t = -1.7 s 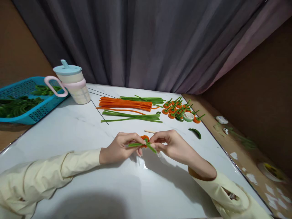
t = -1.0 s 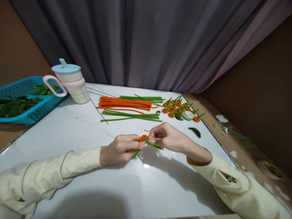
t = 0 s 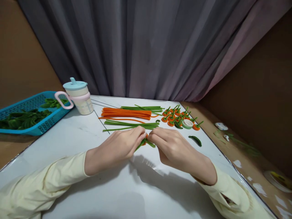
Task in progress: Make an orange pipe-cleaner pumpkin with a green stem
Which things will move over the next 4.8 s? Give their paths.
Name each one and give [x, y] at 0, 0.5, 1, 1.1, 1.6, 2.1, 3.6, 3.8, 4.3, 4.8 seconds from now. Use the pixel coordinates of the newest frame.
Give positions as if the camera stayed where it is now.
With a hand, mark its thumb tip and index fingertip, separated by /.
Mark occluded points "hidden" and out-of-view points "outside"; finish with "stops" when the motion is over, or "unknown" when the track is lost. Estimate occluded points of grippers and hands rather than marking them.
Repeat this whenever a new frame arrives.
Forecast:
orange pipe-cleaner pumpkin with green stem: [145, 141] [145, 143] [149, 142] [148, 136] [148, 136] [147, 137] [145, 142] [145, 141] [144, 142] [142, 141]
left hand: [143, 136]/[140, 141] [142, 138]/[138, 145] [143, 141]/[143, 148] [146, 133]/[143, 137] [150, 143]/[153, 129] [147, 135]/[149, 134] [146, 132]/[143, 140] [146, 130]/[142, 138] [143, 136]/[140, 138] [147, 132]/[152, 135]
right hand: [161, 140]/[152, 148] [158, 140]/[149, 148] [155, 141]/[153, 147] [158, 139]/[155, 144] [159, 136]/[160, 143] [161, 143]/[155, 147] [157, 140]/[155, 145] [154, 139]/[153, 143] [153, 140]/[153, 147] [155, 141]/[147, 138]

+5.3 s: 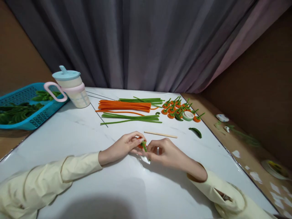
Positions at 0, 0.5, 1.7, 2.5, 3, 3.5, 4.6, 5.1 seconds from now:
orange pipe-cleaner pumpkin with green stem: [141, 144] [140, 143] [142, 147] [139, 129] [137, 116] [134, 115] [137, 104] [136, 104]
thin wooden stick: [161, 134] [161, 134] [161, 134] [156, 122] [153, 109] [148, 109] [149, 78] [147, 84]
left hand: [146, 139]/[145, 142] [147, 147]/[144, 143] [144, 148]/[144, 145] [138, 133]/[140, 128] [138, 117]/[137, 118] [135, 118]/[135, 115] [136, 110]/[141, 108] [135, 110]/[140, 106]
right hand: [145, 154]/[147, 157] [147, 150]/[149, 156] [159, 134]/[157, 130] [158, 131]/[156, 129] [156, 125]/[153, 123] [155, 125]/[152, 124] [142, 102]/[138, 113] [141, 106]/[135, 112]

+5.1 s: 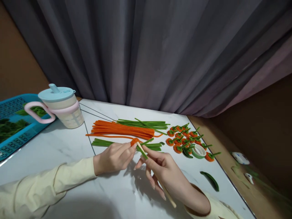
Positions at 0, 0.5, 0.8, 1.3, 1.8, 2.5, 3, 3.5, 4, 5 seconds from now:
orange pipe-cleaner pumpkin with green stem: [136, 144] [137, 146] [137, 146] [138, 147] [140, 147] [140, 144] [141, 148] stops
thin wooden stick: [156, 175] [160, 178] [162, 173] [164, 175] [159, 166] [151, 153] hidden hidden hidden [157, 157]
left hand: [133, 153]/[139, 150] [134, 156]/[140, 152] [135, 155]/[140, 153] [136, 154]/[140, 152] [140, 147]/[143, 135] [142, 144]/[141, 153] [140, 143]/[148, 144] [144, 139]/[144, 154] [144, 149]/[137, 160] [141, 156]/[151, 142]
right hand: [141, 154]/[133, 154] [142, 156]/[137, 167] [144, 157]/[136, 162] [148, 160]/[137, 145] [152, 158]/[139, 144] [153, 158]/[139, 149] [157, 166]/[142, 144] [156, 167]/[141, 145] [159, 168]/[142, 153] [155, 159]/[166, 177]

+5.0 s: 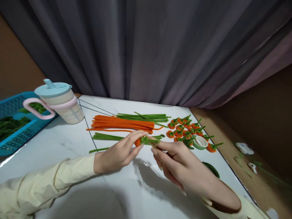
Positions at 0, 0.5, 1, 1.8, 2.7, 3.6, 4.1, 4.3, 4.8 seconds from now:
orange pipe-cleaner pumpkin with green stem: [140, 141] [138, 132] [138, 138] [144, 164] [154, 166] [153, 166] [157, 176] [159, 177] [152, 169]
thin wooden stick: [155, 147] [156, 147] [159, 163] [166, 206] stops
left hand: [140, 147]/[148, 133] [140, 133]/[142, 129] [139, 132]/[141, 136] [149, 153]/[149, 160] [163, 163]/[159, 161] [161, 160]/[159, 160] [159, 169]/[157, 174] [157, 175]/[159, 182] [147, 178]/[158, 183]
right hand: [152, 150]/[164, 166] [155, 147]/[150, 145] unknown

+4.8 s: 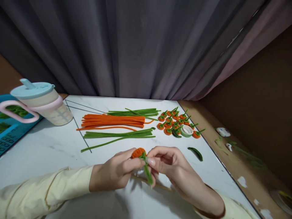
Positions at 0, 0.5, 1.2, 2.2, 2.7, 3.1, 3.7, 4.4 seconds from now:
orange pipe-cleaner pumpkin with green stem: [140, 155] [146, 149] [146, 148] [146, 157] [146, 160] [146, 150] [143, 142] [143, 144]
left hand: [136, 164]/[146, 166] [140, 149]/[143, 155] [142, 154]/[145, 159] [142, 149]/[140, 156] [142, 151]/[139, 160] [145, 141]/[143, 147] [141, 143]/[147, 136] [141, 153]/[150, 146]
right hand: [146, 159]/[148, 168] [160, 161]/[148, 158] [157, 153]/[152, 160] [154, 151]/[147, 153] [157, 154]/[147, 159] [153, 144]/[149, 148] [152, 138]/[149, 143] [147, 153]/[148, 156]

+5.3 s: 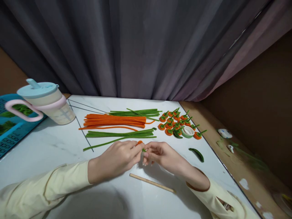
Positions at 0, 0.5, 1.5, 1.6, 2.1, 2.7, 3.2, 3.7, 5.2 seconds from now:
orange pipe-cleaner pumpkin with green stem: [141, 146] [140, 154] [139, 154] [139, 154] [137, 150] [141, 181] [145, 186] [142, 204] [143, 189]
left hand: [140, 153]/[145, 148] [142, 152]/[144, 150] [141, 156]/[142, 152] [142, 157]/[142, 153] [141, 151]/[141, 149] [140, 182]/[136, 190] [138, 191]/[141, 196] [135, 192]/[141, 212] [140, 192]/[137, 195]
right hand: [140, 153]/[143, 156] [144, 157]/[147, 162] [148, 158]/[144, 162] [150, 159]/[147, 161] [142, 151]/[141, 146] [149, 169]/[152, 191] [152, 186]/[156, 194] [151, 204]/[158, 210] [152, 185]/[155, 202]

